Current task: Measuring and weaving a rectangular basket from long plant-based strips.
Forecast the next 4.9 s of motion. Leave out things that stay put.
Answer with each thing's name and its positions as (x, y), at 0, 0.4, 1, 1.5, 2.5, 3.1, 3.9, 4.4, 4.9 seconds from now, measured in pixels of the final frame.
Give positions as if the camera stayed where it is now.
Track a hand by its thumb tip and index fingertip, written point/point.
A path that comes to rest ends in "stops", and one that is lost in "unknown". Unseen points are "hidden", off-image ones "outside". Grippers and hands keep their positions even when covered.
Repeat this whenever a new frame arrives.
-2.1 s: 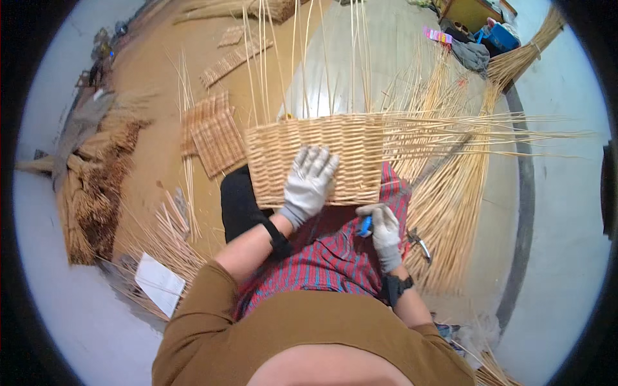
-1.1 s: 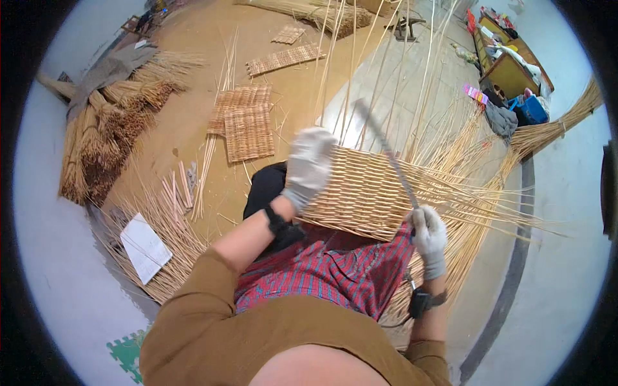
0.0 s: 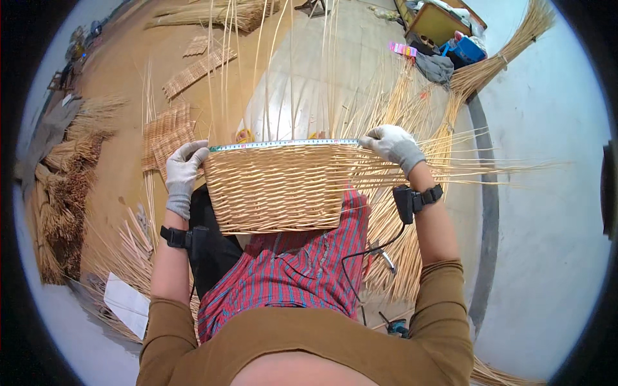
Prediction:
rectangular wicker basket: (277, 187) (278, 187) (274, 184) (274, 184) (270, 189) (267, 187) (268, 186) (269, 185) (256, 191)
blue and white tape measure: (372, 143) (372, 131) (273, 270) (255, 273) (255, 273) (257, 269) (258, 266) (257, 266) (250, 268)
left hand: (206, 150)/(205, 144) (200, 162)/(190, 152) (255, 218)/(267, 213) (249, 227)/(262, 237) (255, 227)/(264, 236) (251, 231)/(261, 232) (250, 228)/(264, 238) (252, 230)/(264, 233) (248, 231)/(253, 231)
right hand: (361, 141)/(370, 142) (365, 128)/(365, 128) (261, 249)/(258, 253) (245, 125)/(245, 113) (235, 127)/(236, 128) (240, 122)/(238, 125) (241, 121)/(237, 123) (239, 124)/(238, 117) (236, 141)/(223, 138)

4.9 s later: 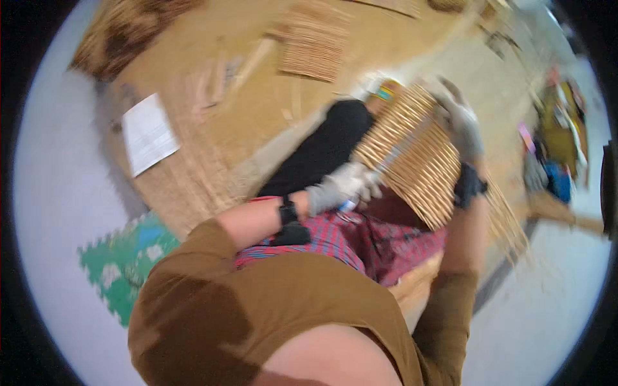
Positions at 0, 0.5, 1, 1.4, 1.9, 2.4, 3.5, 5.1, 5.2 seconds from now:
rectangular wicker basket: (413, 154) (425, 162) (431, 164) (433, 163) (434, 165) (425, 159) stops
blue and white tape measure: (348, 205) (362, 210) (373, 220) (376, 219) (374, 221) (369, 221) (380, 231) (389, 241) (388, 241)
left hand: (373, 174)/(377, 179) (382, 180)/(386, 188) (394, 193)/(397, 200) (394, 191)/(398, 200) (401, 200)/(401, 206) (392, 193)/(395, 201) (402, 205)/(405, 213) (414, 218)/(415, 226) (413, 218)/(414, 226)
right hand: (443, 109)/(435, 96) (456, 99)/(457, 92) (469, 119)/(469, 119) (469, 117)/(469, 116) (467, 131)/(466, 118) (464, 112)/(460, 107) (470, 128)/(473, 132) (480, 144)/(478, 142) (480, 143)/(478, 142)

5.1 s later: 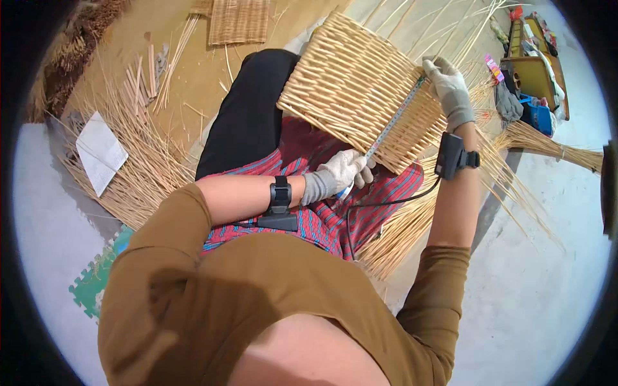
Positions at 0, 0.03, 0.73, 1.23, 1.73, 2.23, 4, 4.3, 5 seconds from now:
rectangular wicker basket: (362, 93) (362, 92) (354, 92) (365, 91) (369, 95) (411, 98) (352, 101) (352, 96) (347, 85)
blue and white tape measure: (344, 191) (343, 192) (342, 184) (405, 200) (430, 191) (478, 139) (392, 150) (371, 202) (331, 209)
left hand: (366, 159)/(371, 167) (365, 159)/(370, 168) (362, 159)/(364, 171) (435, 137)/(442, 119) (450, 39)/(431, 35) outside/(431, 1) (286, 13)/(322, 18) (271, 102)/(276, 90) (370, 103)/(368, 98)
right hand: (424, 61)/(423, 61) (423, 61)/(422, 60) (425, 66)/(430, 58) (428, 201)/(419, 191) (446, 181)/(440, 170) (495, 118)/(481, 113) (421, 144)/(401, 134) (376, 184)/(382, 182) (389, 107)/(393, 108)

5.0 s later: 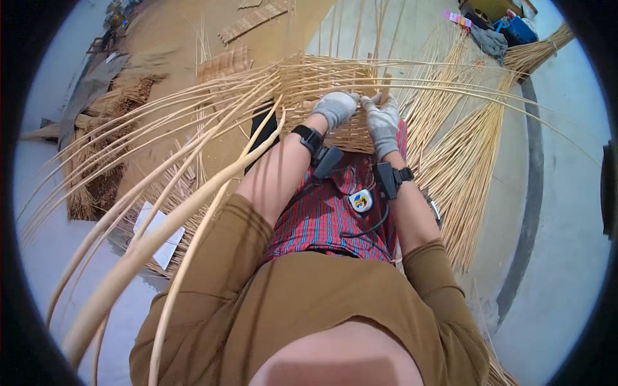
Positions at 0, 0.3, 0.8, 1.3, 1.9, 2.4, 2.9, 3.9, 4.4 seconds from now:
rectangular wicker basket: (326, 101) (337, 107) (329, 104) (314, 103) (330, 106) stops
left hand: (354, 106)/(352, 104) (332, 130)/(332, 120) (277, 123)/(276, 123) (290, 112)/(283, 107) (317, 125)/(302, 111) (328, 115)/(314, 114) (326, 119)/(311, 116) (319, 116)/(314, 117) (318, 107)/(314, 111)
right hand: (366, 99)/(371, 99) (383, 119)/(391, 112) (265, 164)/(251, 150) (358, 79)/(358, 74) (382, 118)/(386, 116) (365, 127)/(373, 126) (320, 58)/(321, 42) (357, 111)/(358, 109) (325, 42)/(320, 19)

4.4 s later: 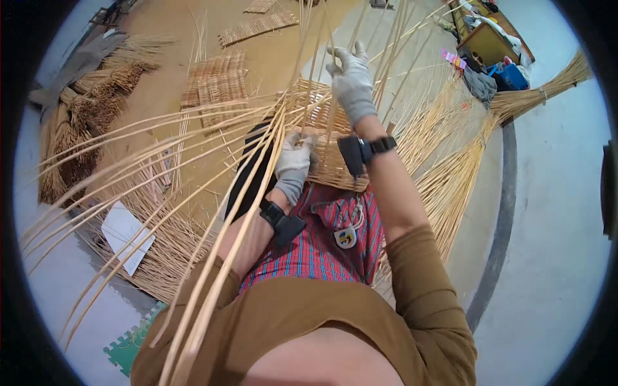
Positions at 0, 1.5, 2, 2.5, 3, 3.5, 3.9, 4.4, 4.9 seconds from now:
left hand: (313, 135)/(307, 137) (364, 168)/(370, 153) (368, 167)/(375, 132) (330, 131)/(336, 128) (399, 144)/(398, 106) (252, 165)/(250, 157) (283, 141)/(261, 94) (284, 161)/(266, 142) (300, 143)/(285, 131)
right hand: (334, 69)/(335, 44) (419, 138)/(401, 141) (440, 162)/(423, 154) (376, 138)/(379, 131) (357, 137)/(367, 131) (287, 186)/(286, 170) (268, 234)/(275, 221) (357, 143)/(353, 142) (338, 136)/(339, 123)

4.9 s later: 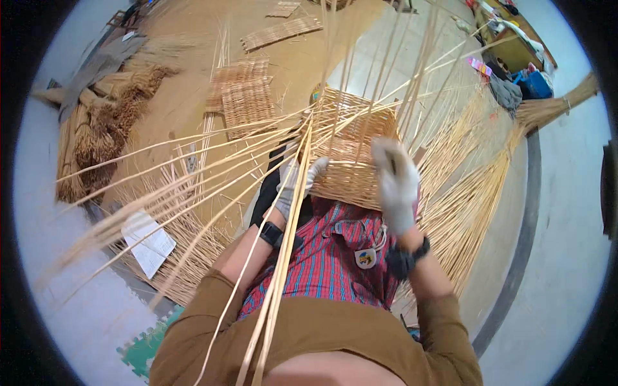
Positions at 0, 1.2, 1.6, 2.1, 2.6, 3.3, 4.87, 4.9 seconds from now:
rectangular wicker basket: (353, 148) (360, 152) (366, 157) (364, 157) (360, 154) (363, 156) (373, 162) (373, 162)
left hand: (329, 162)/(313, 148) (366, 166)/(361, 166) (305, 182)/(298, 156) (299, 178)/(295, 150) (305, 176)/(291, 149) (346, 149)/(338, 150) (276, 178)/(272, 165) (273, 181)/(272, 167)
right hand: (369, 158)/(370, 145) (410, 193)/(406, 187) (329, 110)/(368, 119) (331, 105)/(326, 112) (378, 146)/(367, 133) (368, 106)/(381, 80) (321, 209)/(314, 197) (306, 218)/(299, 202)

